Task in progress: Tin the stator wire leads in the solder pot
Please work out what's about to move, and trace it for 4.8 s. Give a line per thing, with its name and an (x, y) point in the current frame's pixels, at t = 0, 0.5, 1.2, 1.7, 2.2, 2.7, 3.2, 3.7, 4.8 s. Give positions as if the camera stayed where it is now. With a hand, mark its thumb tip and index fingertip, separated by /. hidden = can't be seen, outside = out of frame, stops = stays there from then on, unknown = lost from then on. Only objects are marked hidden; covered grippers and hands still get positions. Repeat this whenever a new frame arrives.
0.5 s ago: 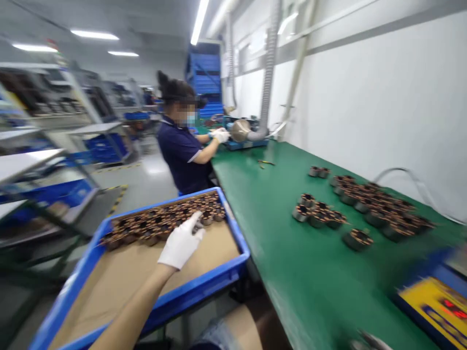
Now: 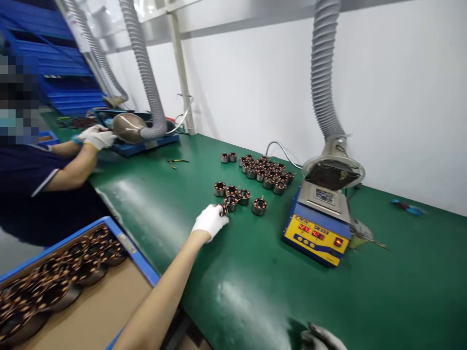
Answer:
copper-wound stator: (222, 210) (308, 335) (305, 340) (309, 332) (314, 330) (314, 327) (316, 330) (307, 331) (299, 335)
left hand: (227, 218)/(225, 216) outside outside (302, 318)/(316, 332) (324, 340)/(328, 328) (310, 295)/(310, 292) outside/(322, 327) (312, 316)/(311, 313) (293, 276)/(289, 270)

